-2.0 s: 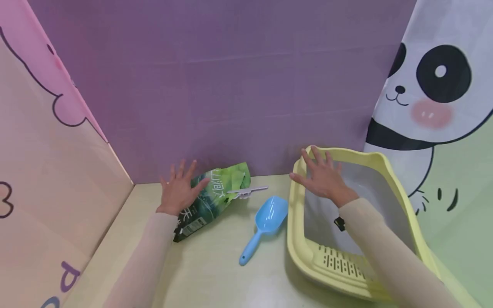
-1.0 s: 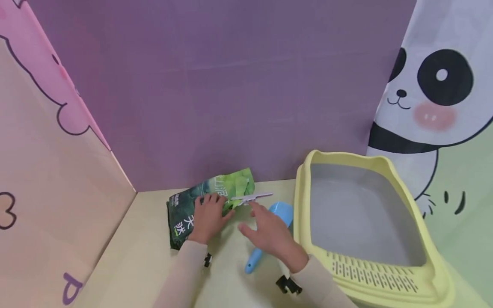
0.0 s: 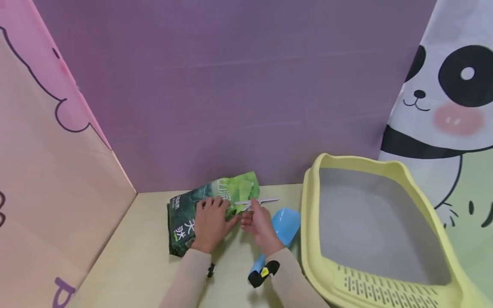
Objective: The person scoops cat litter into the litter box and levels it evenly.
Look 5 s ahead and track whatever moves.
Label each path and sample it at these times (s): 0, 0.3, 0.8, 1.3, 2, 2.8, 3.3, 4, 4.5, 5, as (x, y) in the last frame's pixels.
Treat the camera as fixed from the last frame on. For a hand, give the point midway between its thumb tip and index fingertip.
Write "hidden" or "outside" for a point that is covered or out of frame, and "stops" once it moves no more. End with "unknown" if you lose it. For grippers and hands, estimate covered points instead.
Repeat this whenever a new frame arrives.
green cat litter bag: (208, 207) (207, 208) (207, 208) (207, 209) (208, 208) (207, 208) (207, 208) (208, 208) (207, 208) (201, 214)
white bag sealing clip: (257, 202) (256, 203) (257, 203) (256, 203) (260, 205) (262, 201) (258, 210) (250, 221) (250, 230) (251, 245)
left hand: (235, 210) (235, 210) (234, 209) (234, 210) (234, 209) (235, 210) (236, 208) (237, 210) (241, 209) (249, 218)
right hand: (251, 203) (251, 206) (250, 207) (250, 208) (253, 208) (264, 207) (259, 203) (254, 224) (250, 221) (253, 212)

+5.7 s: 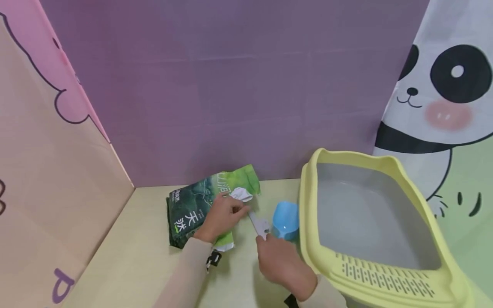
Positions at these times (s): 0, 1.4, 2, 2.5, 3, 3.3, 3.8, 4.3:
green cat litter bag: (206, 202) (207, 203) (207, 203) (207, 202) (208, 201) (209, 201) (227, 194) (229, 193)
blue plastic scoop: (284, 228) (278, 222) (264, 207) (267, 197) (261, 183) (263, 180) (275, 153) (256, 135)
left hand: (248, 212) (238, 209) (242, 207) (239, 199) (240, 200) (240, 198) (246, 189) (238, 180)
right hand: (263, 252) (269, 239) (257, 225) (249, 203) (245, 193) (246, 194) (253, 176) (239, 166)

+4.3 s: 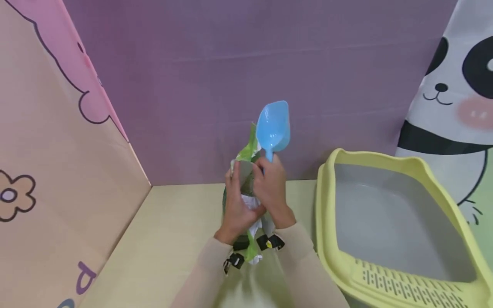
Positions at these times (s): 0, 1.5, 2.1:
blue plastic scoop: (273, 134) (252, 136) (255, 143)
left hand: (252, 181) (250, 188) (245, 189)

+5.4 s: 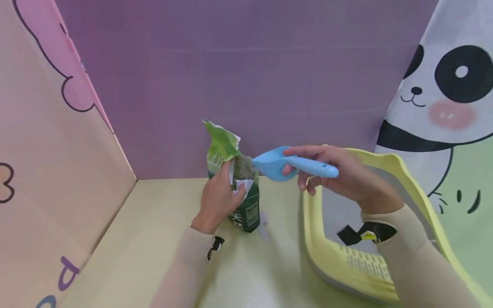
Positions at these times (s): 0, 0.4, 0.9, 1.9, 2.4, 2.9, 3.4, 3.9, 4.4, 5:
blue plastic scoop: (287, 164) (298, 169) (268, 169) (257, 170) (259, 166) (257, 171) (257, 171) (258, 174) (252, 169) (249, 168)
right hand: (295, 158) (297, 155) (274, 165) (253, 179) (262, 168) (260, 170) (263, 169) (265, 173) (254, 165) (250, 161)

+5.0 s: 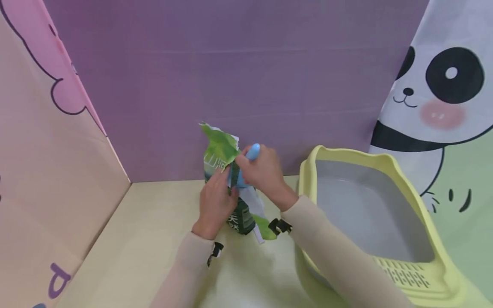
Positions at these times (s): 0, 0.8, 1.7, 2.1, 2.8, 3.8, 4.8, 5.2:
right hand: (244, 163) (247, 158) (251, 165) (252, 166) (250, 166) (259, 171) (265, 179) (265, 170)

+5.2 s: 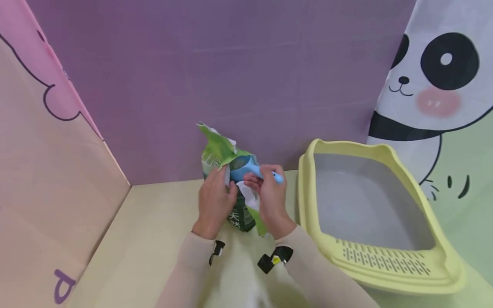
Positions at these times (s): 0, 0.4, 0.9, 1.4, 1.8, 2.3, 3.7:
blue plastic scoop: (248, 169) (249, 168) (261, 175) (309, 175) (357, 158) (365, 162) (344, 181)
right hand: (264, 167) (270, 166) (290, 181) (349, 180) (391, 156) (390, 158) (366, 166)

